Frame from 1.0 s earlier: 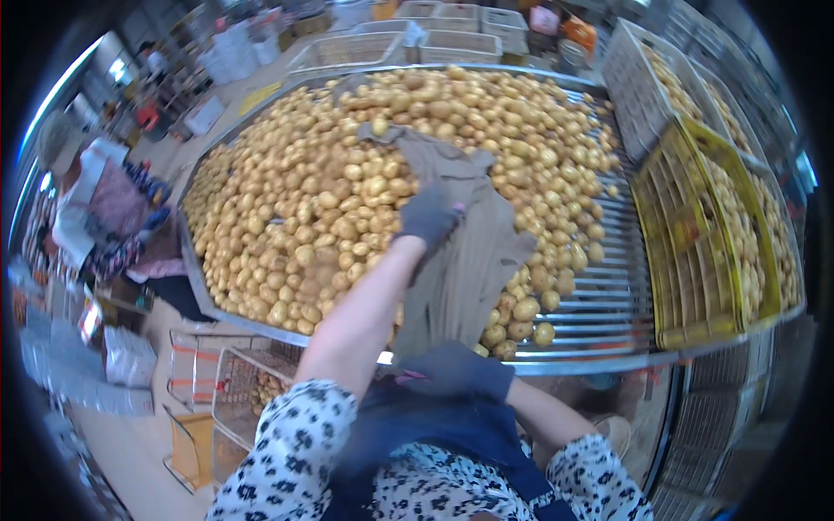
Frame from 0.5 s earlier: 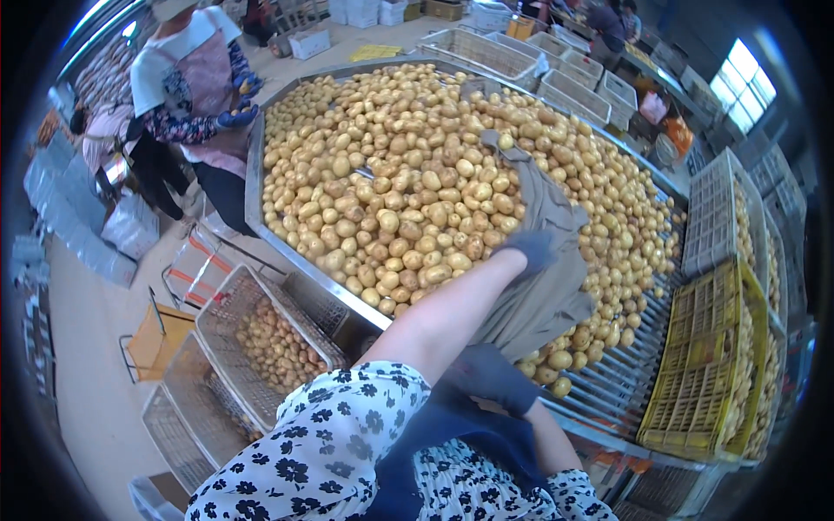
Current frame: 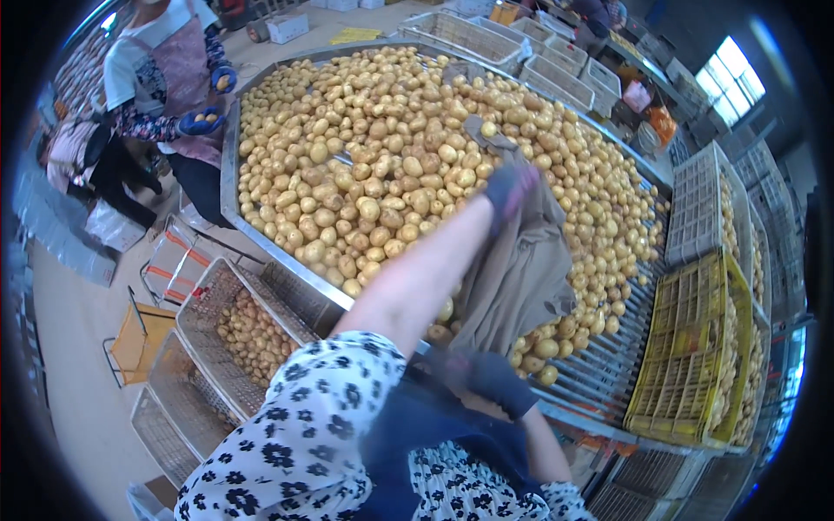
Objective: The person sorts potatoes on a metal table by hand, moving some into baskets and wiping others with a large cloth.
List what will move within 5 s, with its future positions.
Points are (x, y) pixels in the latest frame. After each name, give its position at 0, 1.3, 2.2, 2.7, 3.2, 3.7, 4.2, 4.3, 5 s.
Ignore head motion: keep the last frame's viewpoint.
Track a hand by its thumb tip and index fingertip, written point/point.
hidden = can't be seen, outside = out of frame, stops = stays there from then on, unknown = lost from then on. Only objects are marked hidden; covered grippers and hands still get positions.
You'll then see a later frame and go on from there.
large grey-brown cloth: (521, 267) (399, 208) (379, 150) (383, 160) (465, 161) (472, 271) (480, 265) (484, 263) (503, 205)
left hand: (529, 181)/(531, 181) (386, 233)/(377, 208) (355, 189)/(351, 166) (358, 222)/(346, 191) (368, 195)/(371, 174) (342, 320)/(363, 294) (441, 173)/(442, 154) (441, 170)/(442, 155) (493, 131)/(489, 109)
right hand: (450, 366)/(457, 359) (413, 204)/(425, 193) (407, 187)/(406, 173) (456, 206)/(467, 210) (691, 152)/(692, 144) (598, 382)/(601, 382) (567, 251)/(568, 253) (582, 251)/(582, 252) (553, 154)/(564, 139)

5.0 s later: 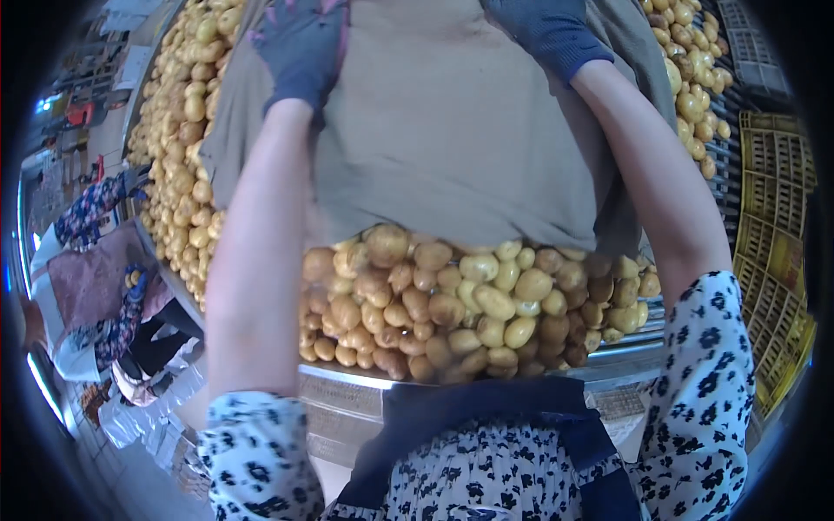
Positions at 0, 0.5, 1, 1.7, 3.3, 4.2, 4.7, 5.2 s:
large grey-brown cloth: (443, 124) (423, 212) (396, 225) (300, 187) (500, 250) (650, 233) stops
left hand: (336, 8)/outside (375, 259)/(332, 230) (336, 230)/(284, 200) (261, 214)/(243, 188) (330, 287)/(297, 261) (455, 318)/(439, 290) (452, 203)/(456, 192) (410, 305)/(396, 291)
right hand: outside (493, 228)/(488, 178) (357, 188)/(342, 139) (376, 183)/(342, 155) (462, 311)/(451, 271) (699, 271)/(714, 253) (503, 216)/(494, 192) (521, 179)/(509, 160)

